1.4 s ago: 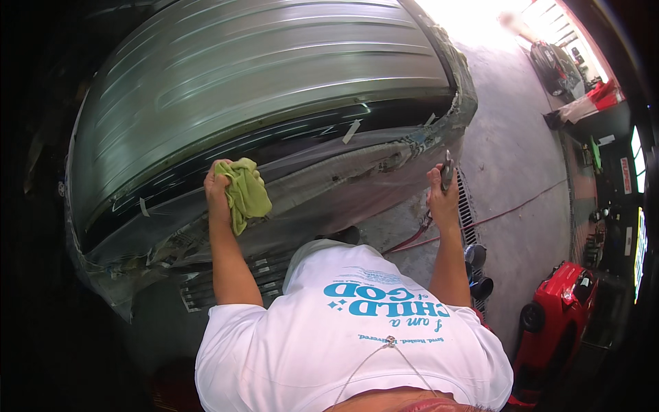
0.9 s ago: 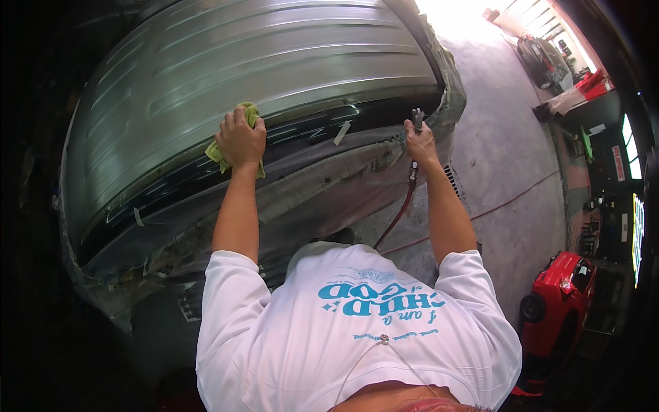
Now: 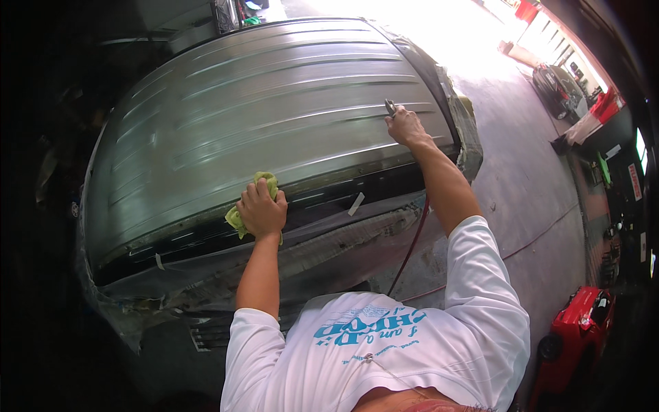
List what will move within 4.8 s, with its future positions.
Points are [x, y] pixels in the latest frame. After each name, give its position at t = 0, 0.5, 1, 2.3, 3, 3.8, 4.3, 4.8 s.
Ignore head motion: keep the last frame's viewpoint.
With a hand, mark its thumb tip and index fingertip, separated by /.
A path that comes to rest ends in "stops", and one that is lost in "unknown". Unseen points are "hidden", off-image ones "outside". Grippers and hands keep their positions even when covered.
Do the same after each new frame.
metal air blow gun with red hose: [392, 110] [249, 114] [238, 114] [195, 134] [199, 157] [258, 146] [268, 140] [237, 183]
left hand: [275, 192]/[262, 183] [277, 196]/[264, 186] [280, 193]/[266, 185] [288, 190]/[271, 181] [290, 188]/[274, 179] [293, 183]/[273, 173] [290, 184]/[273, 175] [301, 195]/[289, 188]
right hand: [387, 117]/[398, 113] [244, 128]/[258, 129] [244, 124]/[245, 122] [182, 141]/[194, 148] [191, 165]/[206, 169] [253, 148]/[264, 157] [256, 148]/[270, 160] [232, 190]/[249, 199]

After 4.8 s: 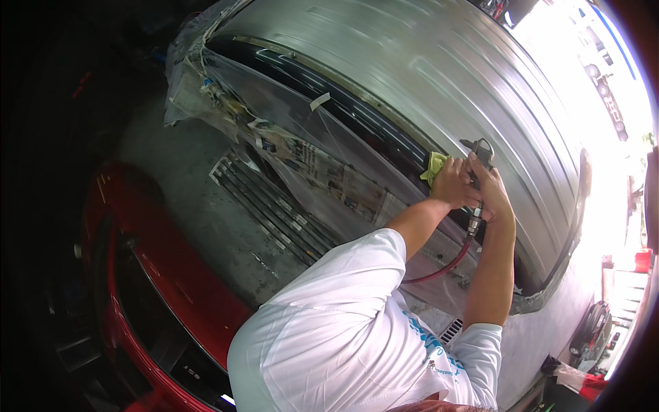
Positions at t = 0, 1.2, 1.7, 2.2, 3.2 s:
yellow-green cloth: [436, 167] [252, 318] [252, 281] [256, 287] [231, 281]
metal air blow gun with red hose: [481, 154] [407, 121] [438, 139] [454, 155] [381, 94]
left hand: [468, 200]/[466, 186] [254, 304]/[252, 303] [255, 260]/[253, 260] [259, 276]/[259, 280] [229, 267]/[228, 264]
right hand: [474, 153]/[471, 171] [395, 123]/[399, 133] [428, 133]/[425, 141] [455, 148]/[436, 154] [361, 92]/[368, 107]

